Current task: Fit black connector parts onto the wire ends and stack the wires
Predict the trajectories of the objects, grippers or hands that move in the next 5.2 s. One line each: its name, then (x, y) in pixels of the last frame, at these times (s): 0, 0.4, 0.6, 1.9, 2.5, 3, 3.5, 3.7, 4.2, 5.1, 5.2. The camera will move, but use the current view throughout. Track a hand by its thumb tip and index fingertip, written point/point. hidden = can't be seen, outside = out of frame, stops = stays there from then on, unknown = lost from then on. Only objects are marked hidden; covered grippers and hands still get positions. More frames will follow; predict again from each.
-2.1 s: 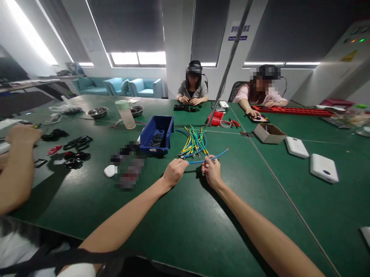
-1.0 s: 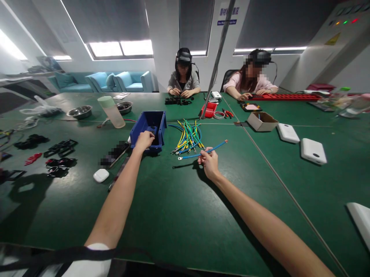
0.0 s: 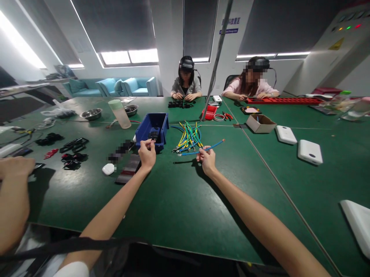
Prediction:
black connector sleeve: (149, 146) (166, 156) (166, 157) stops
left hand: (153, 143)/(151, 142) (170, 158)/(169, 161) (170, 158)/(169, 159) (171, 158)/(172, 155) stops

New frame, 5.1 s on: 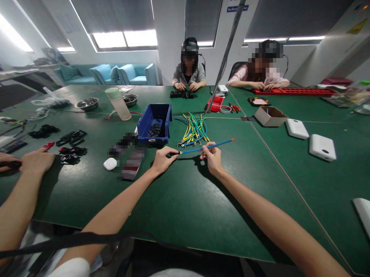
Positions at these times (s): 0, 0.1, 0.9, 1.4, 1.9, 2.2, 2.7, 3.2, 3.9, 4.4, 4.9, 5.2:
black connector sleeve: (172, 155) (172, 154) (173, 156) (174, 157) (175, 158) (175, 159) (176, 159) (181, 160) (185, 158) stops
left hand: (178, 155)/(178, 153) (178, 155)/(179, 153) (179, 157)/(179, 154) (180, 158)/(180, 157) (181, 159)/(181, 157) (181, 160)/(183, 159) (182, 161)/(183, 159) (185, 164)/(186, 160) (181, 161)/(186, 156) stops
right hand: (203, 146)/(206, 147) (203, 146)/(206, 147) (203, 146)/(206, 148) (202, 148)/(206, 150) (201, 148)/(205, 149) (201, 148)/(205, 149) (202, 150)/(203, 148) (194, 153)/(197, 153) stops

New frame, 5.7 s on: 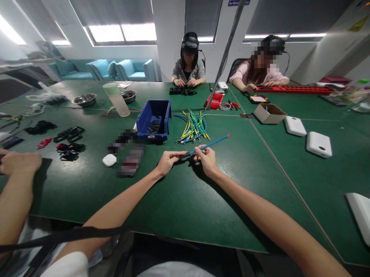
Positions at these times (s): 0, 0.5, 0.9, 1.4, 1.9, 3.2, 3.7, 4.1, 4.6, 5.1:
short blue wire: (208, 145) (208, 145) (207, 143) (210, 142) (211, 141) (207, 138) (204, 138) (202, 136) (203, 134) (213, 130)
black connector sleeve: (184, 155) (184, 156) (186, 155) (188, 157) (191, 156) (194, 159) (193, 160) (193, 159) (195, 156) (199, 154)
left hand: (179, 160)/(187, 153) (180, 159)/(187, 153) (182, 160)/(188, 153) (187, 160)/(189, 152) (188, 157)/(190, 155) (192, 166)/(193, 162) (192, 165)/(193, 160) (191, 165)/(193, 158) (192, 165)/(193, 158) (196, 164)/(195, 161)
right hand: (196, 148)/(198, 149) (196, 148)/(198, 149) (197, 147)/(199, 147) (193, 151)/(196, 147) (194, 150)/(201, 140) (195, 154)/(203, 144) (193, 157)/(202, 143) (192, 157)/(202, 142) (193, 157)/(198, 144) (201, 151)/(206, 141)

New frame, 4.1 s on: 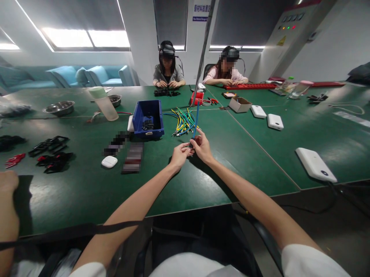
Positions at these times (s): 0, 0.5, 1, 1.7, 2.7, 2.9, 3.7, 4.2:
short blue wire: (197, 123) (198, 121) (205, 117) (237, 99) (228, 114) (228, 115) (226, 116) (226, 117)
black connector sleeve: (192, 144) (194, 141) (198, 138) (235, 117) (232, 123) hidden hidden hidden
left hand: (192, 150)/(192, 144) (193, 149)/(191, 144) (196, 146)/(194, 145) (198, 151)/(198, 152) (194, 150)/(196, 150) (182, 140)/(181, 138) (158, 121)/(155, 116) (157, 125)/(156, 123)
right hand: (191, 141)/(197, 129) (192, 141)/(194, 130) (197, 136)/(200, 128) (231, 116)/(236, 110) (230, 124)/(231, 121) stops

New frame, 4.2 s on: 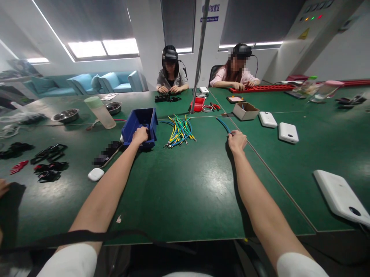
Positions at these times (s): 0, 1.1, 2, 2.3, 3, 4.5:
long curved blue wire: hidden hidden hidden (191, 128) (191, 128) (197, 134)
black connector sleeve: hidden hidden (144, 124) (155, 135) (171, 145) (172, 150)
left hand: (149, 135)/(149, 132) (148, 126)/(145, 128) (147, 125)/(150, 121) (162, 132)/(162, 136) (174, 145)/(172, 144) (174, 151)/(173, 148)
right hand: (230, 135)/(231, 133) (233, 136)/(233, 134) (233, 133)/(232, 131) (233, 130)/(232, 129) (212, 126)/(212, 126) (185, 140)/(188, 141)

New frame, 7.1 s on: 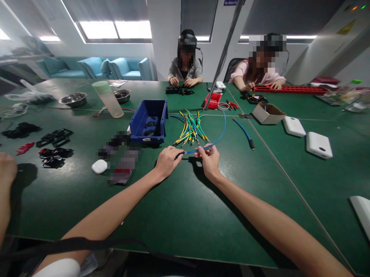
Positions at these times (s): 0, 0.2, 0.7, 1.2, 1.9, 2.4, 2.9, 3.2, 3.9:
left hand: (183, 156)/(185, 153) (183, 156)/(185, 153) (184, 157)/(186, 153) (184, 158)/(186, 154) (185, 159)/(187, 155) (186, 160)/(189, 157) (178, 164)/(187, 157) (179, 163)/(187, 157) (181, 162)/(187, 157)

